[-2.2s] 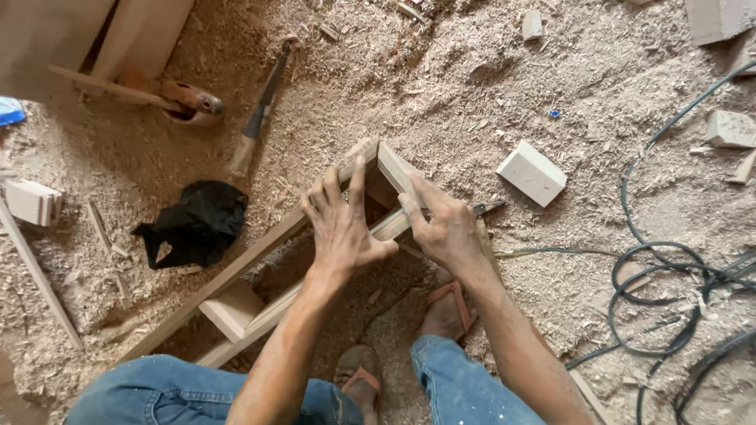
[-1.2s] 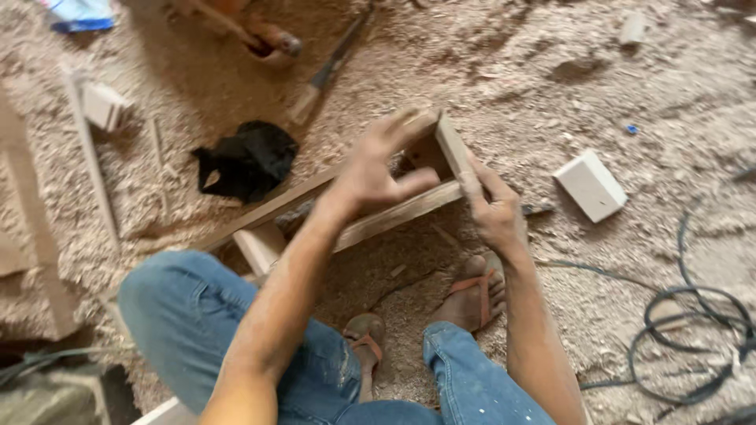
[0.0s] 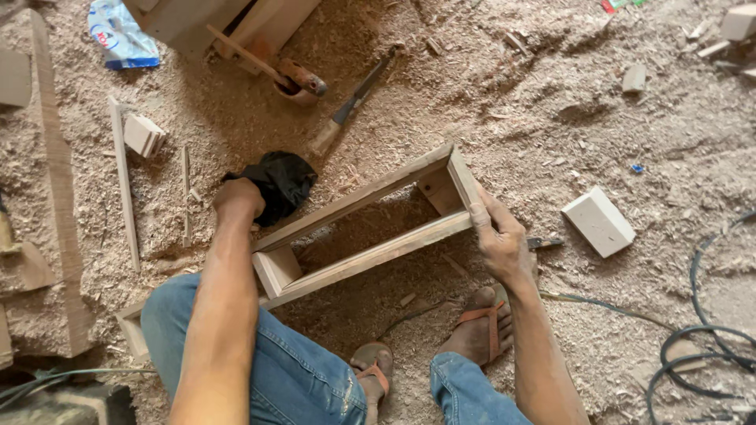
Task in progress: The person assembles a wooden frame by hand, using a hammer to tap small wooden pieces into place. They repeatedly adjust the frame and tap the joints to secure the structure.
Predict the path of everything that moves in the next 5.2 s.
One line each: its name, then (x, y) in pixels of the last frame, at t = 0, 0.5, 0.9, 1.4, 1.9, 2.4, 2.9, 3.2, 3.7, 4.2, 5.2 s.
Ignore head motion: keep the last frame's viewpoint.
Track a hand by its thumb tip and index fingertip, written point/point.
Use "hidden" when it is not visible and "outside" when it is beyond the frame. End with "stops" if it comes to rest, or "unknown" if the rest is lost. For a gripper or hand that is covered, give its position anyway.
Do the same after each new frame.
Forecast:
long rectangular wooden frame: (307, 255) (305, 244) (321, 237) (328, 244) (324, 239) (321, 243) (319, 241) (311, 248) (315, 253) (311, 254) (308, 247)
wooden-handled hammer: (533, 266) (533, 266) (533, 266) (540, 281) (608, 249) (665, 199) (589, 227) (572, 232) (543, 208) (559, 213) (554, 232)
left hand: (252, 205)/(245, 197) (473, 193)/(481, 186) (511, 194)/(510, 190) (516, 206)/(499, 204) (510, 213)/(497, 207) (500, 218)/(490, 210) (495, 219)/(484, 214) (446, 187)/(468, 182) (454, 196)/(469, 188) (449, 203)/(466, 196) (433, 203)/(466, 198)
right hand: (478, 207)/(479, 186) (476, 209)/(471, 188) (489, 222)/(494, 202) (522, 282)/(537, 291) (579, 271)/(603, 242) (606, 228)/(604, 198) (570, 257)/(570, 231) (526, 249)/(529, 257) (491, 227)/(500, 232) (520, 232)/(521, 242) (570, 251)/(569, 230)

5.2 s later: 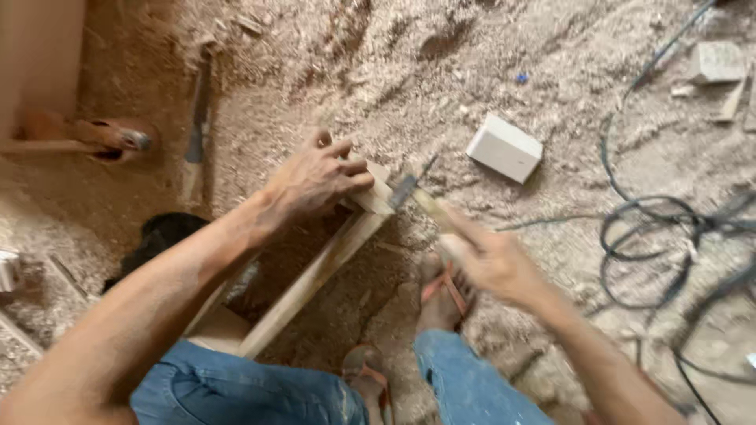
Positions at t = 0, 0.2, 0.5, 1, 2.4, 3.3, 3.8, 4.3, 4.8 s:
long rectangular wooden frame: (254, 300) (259, 304) (259, 301) (263, 315) (258, 299) (258, 299) (258, 299) (258, 299) (240, 302)
wooden-handled hammer: (442, 216) (539, 150) (490, 177) (516, 174) (445, 227) (438, 218) (440, 219) (435, 216) (401, 181)
left hand: (339, 204)/(368, 182) (350, 196)/(373, 180) (345, 200)/(369, 181) (348, 197)/(379, 176) (163, 272)/(162, 275) (176, 280)/(174, 275) (169, 273)/(166, 276) (212, 225)/(218, 216) (310, 110)/(323, 119)
right hand: (471, 215)/(464, 187) (501, 200)/(494, 197) (496, 208)/(487, 219) (494, 207)/(489, 177) (433, 249)/(433, 233) (429, 243)/(438, 212) (432, 244)/(440, 214) (417, 237)/(427, 242) (374, 204)/(381, 190)

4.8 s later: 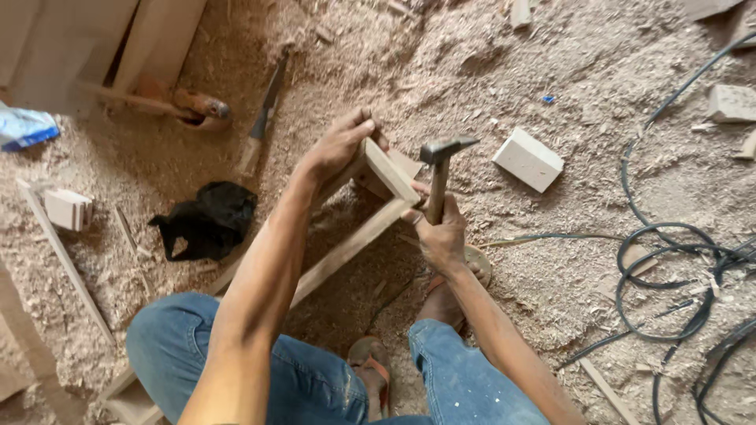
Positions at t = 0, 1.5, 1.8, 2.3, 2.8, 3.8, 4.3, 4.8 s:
wooden-handled hammer: (438, 191) (448, 194) (442, 198) (433, 195) (464, 190) (472, 133) (454, 149) (442, 182)
left hand: (370, 119)/(380, 129) (382, 143)/(387, 148) (383, 142)/(386, 148) (384, 146)/(384, 152) (384, 145)/(386, 149) (385, 153)/(386, 159) (385, 147)/(389, 146) (387, 184)/(376, 140)
right hand: (410, 208)/(418, 196) (421, 219)/(434, 219) (410, 219)/(431, 212) (413, 217)/(426, 211) (454, 209)/(456, 212) (464, 162)/(463, 132) (452, 169)/(455, 142) (426, 203)/(434, 207)

